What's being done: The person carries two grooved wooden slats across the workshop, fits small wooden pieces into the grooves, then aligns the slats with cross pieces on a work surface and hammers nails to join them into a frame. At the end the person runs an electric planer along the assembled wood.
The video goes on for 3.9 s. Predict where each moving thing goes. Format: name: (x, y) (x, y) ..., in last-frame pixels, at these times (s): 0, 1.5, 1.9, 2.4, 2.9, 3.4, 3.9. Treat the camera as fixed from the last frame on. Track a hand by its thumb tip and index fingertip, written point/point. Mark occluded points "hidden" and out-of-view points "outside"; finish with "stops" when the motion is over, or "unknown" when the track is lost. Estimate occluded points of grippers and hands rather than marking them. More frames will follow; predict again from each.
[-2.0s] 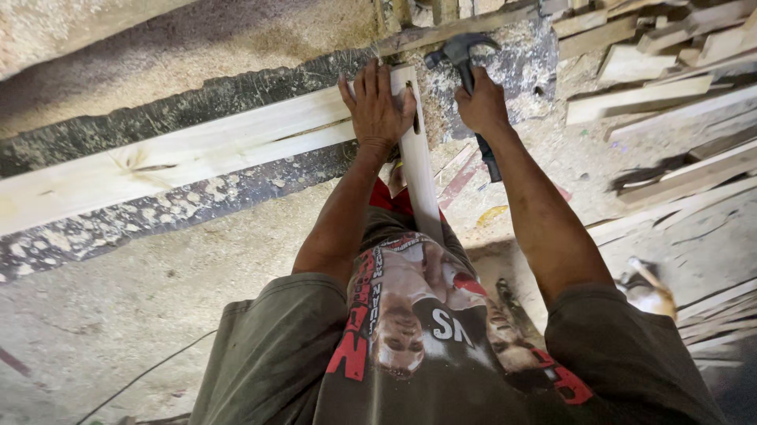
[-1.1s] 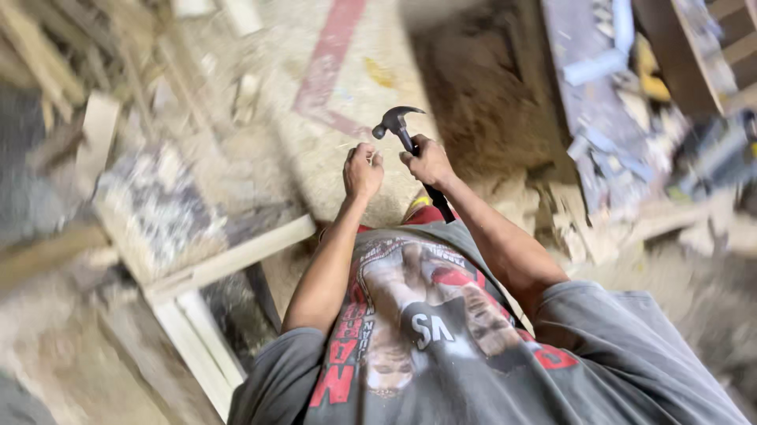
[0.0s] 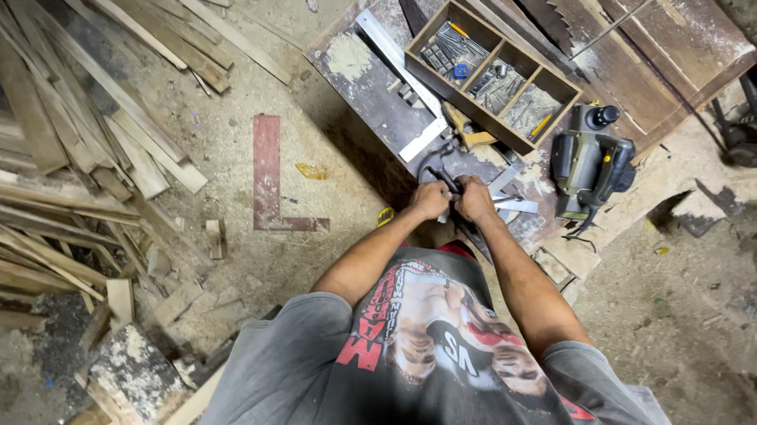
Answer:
dark electric hand planer: (590, 163) (493, 262) (380, 374) outside outside (191, 404) (145, 397)
left hand: (456, 189)/(455, 183) (430, 282)/(432, 272) (333, 399)/(308, 395) outside outside outside (149, 424)/outside
right hand: (450, 191)/(451, 169) (503, 294)/(504, 282) (384, 416)/(380, 397) outside outside outside/(182, 419) outside/(133, 409)

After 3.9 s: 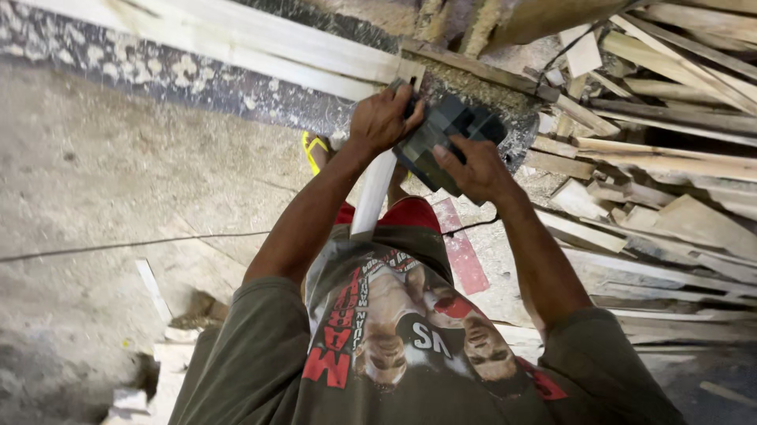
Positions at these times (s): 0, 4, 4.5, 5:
dark electric hand planer: (446, 136) (443, 84) (379, 61) (388, 78)
right hand: (438, 151)/(444, 150) (461, 98)/(471, 107) (384, 67)/(399, 76) (391, 63)/(394, 77)

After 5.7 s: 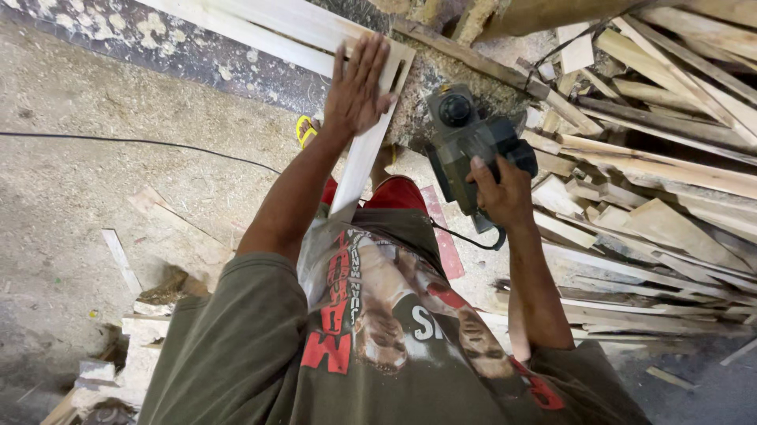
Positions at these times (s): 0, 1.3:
dark electric hand planer: (475, 149) (453, 99)
left hand: (400, 94)/(383, 45) (332, 47)/(301, 5)
right hand: (474, 160)/(474, 177) (462, 112)/(468, 129)

